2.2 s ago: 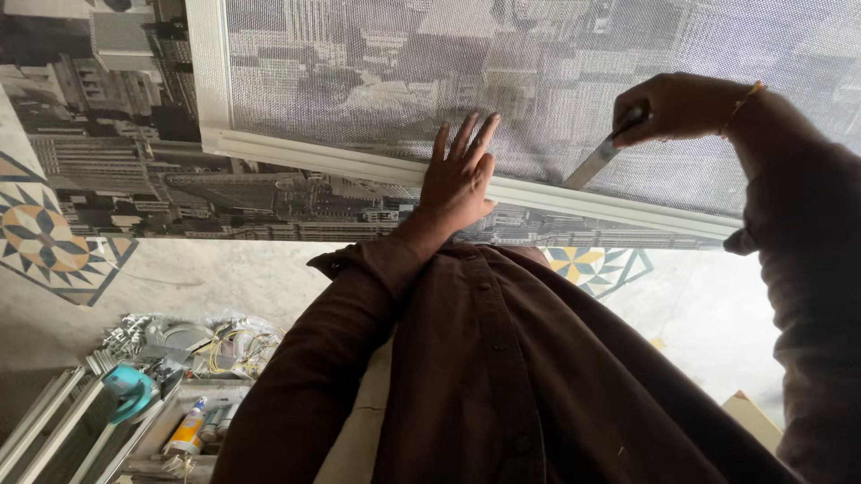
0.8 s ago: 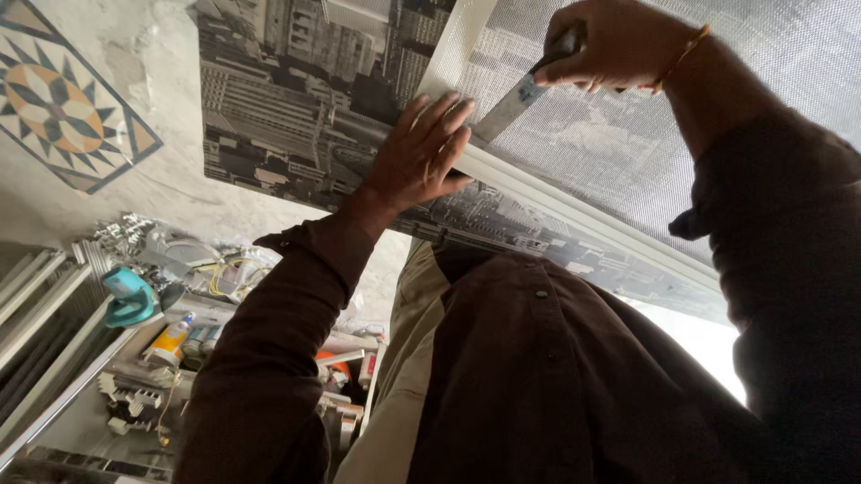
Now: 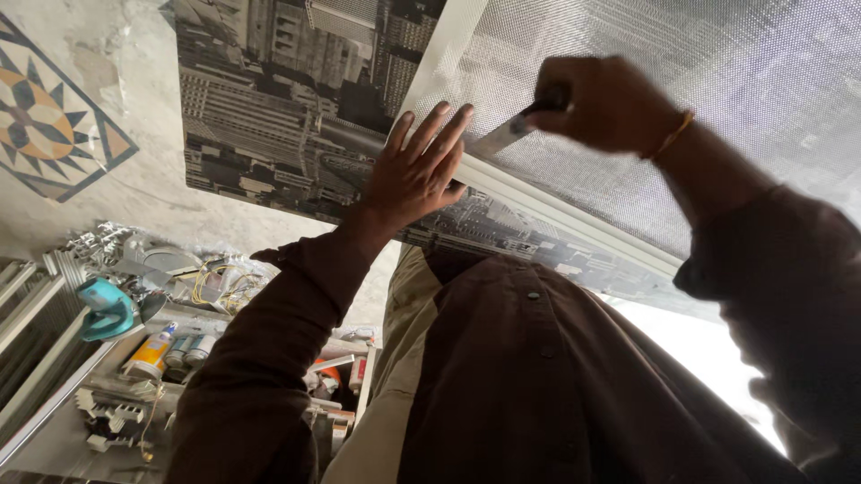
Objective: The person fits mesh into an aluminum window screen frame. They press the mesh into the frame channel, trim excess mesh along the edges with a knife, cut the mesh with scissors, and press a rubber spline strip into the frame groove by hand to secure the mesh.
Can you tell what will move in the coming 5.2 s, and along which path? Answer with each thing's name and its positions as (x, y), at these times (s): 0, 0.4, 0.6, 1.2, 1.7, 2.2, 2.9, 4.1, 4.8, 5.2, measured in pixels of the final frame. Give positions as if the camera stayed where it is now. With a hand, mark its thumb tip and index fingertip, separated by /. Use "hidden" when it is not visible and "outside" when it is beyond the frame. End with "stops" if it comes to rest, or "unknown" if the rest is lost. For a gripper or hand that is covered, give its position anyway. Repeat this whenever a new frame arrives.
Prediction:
steel try square with black handle: (514, 128) (525, 109) (516, 122) (545, 122) (552, 148) (547, 180) (582, 181) (621, 205) (852, 329) (791, 405)
left hand: (464, 184)/(453, 143) (475, 189)/(460, 153) (477, 187)/(461, 150) (485, 191)/(478, 160) (489, 152)/(483, 161) (495, 183)/(493, 177) (525, 177)/(522, 182) (559, 223)/(561, 204) (603, 243)/(618, 218) (591, 241)/(608, 204)
right hand: (528, 125)/(545, 109) (541, 97)/(558, 86) (526, 119)/(542, 106) (563, 114)/(572, 104) (559, 147)/(578, 133) (552, 173)/(569, 156) (584, 183)/(605, 166) (630, 206)/(640, 195) outside (796, 417)/(788, 413)

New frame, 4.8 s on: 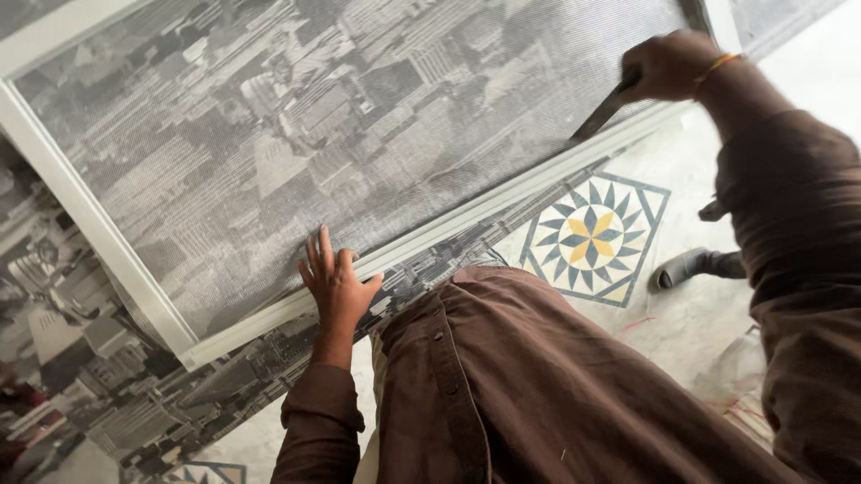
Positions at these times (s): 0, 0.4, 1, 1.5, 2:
steel try square with black handle: (605, 110) (708, 187) (678, 264) outside (700, 22)
left hand: (379, 273)/(354, 258) (376, 280)/(345, 256) (370, 281)/(331, 261) (515, 223)/(459, 183) (677, 48)/(666, 37)
right hand: (613, 102)/(626, 81) (722, 191)/(725, 192) (702, 272)/(692, 275) outside (728, 87)/(728, 49)

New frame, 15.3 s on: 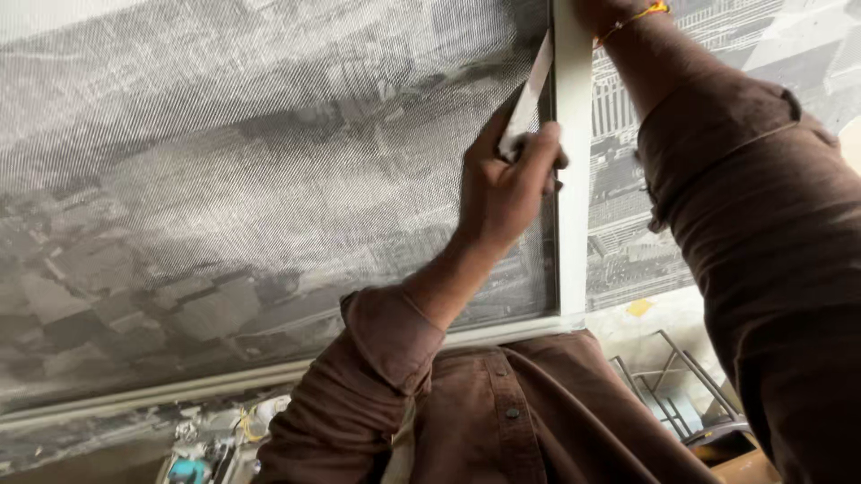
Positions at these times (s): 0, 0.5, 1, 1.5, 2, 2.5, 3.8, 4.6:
aluminum window screen frame with mesh: (256, 168) (256, 168) (256, 168) (256, 168) (215, 209) (249, 157) (246, 250) (196, 294)
steel try square with black handle: (527, 108) (439, 319) (485, 323) (716, 160) (844, 102) stops
left hand: (547, 131)/(540, 91) (429, 360)/(432, 334) (476, 419)/(486, 382) (556, 326)/(541, 302) (500, 339)/(499, 332) (472, 347)/(474, 335) (387, 468)/(389, 444) (397, 442)/(392, 427)

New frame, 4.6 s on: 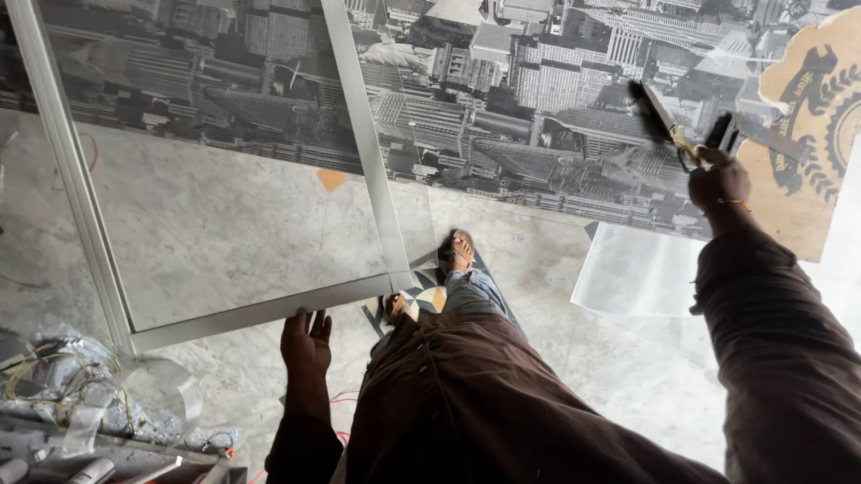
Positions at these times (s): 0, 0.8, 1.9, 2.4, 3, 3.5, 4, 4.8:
aluminum window screen frame with mesh: (209, 108) (206, 79) (163, 120) (138, 139) (187, 135) (180, 125) (172, 119) (166, 118)
brass-handled scissors: (674, 132) (665, 143) (363, 260) (363, 281) (439, 307) (431, 309) (419, 309) (415, 302)
left hand: (299, 307)/(300, 297) (297, 291)/(302, 284) (334, 255)/(345, 244) (348, 266)/(361, 260) (392, 255)/(379, 246) (405, 242)/(391, 221) (419, 230)/(421, 210) (439, 232)/(447, 230)
right hand: (695, 157)/(693, 136) (631, 168)/(661, 168) (402, 301)/(395, 281) (353, 335)/(358, 301) (434, 351)/(449, 328) (424, 351)/(443, 327) (411, 350)/(432, 325) (404, 333)/(426, 309)

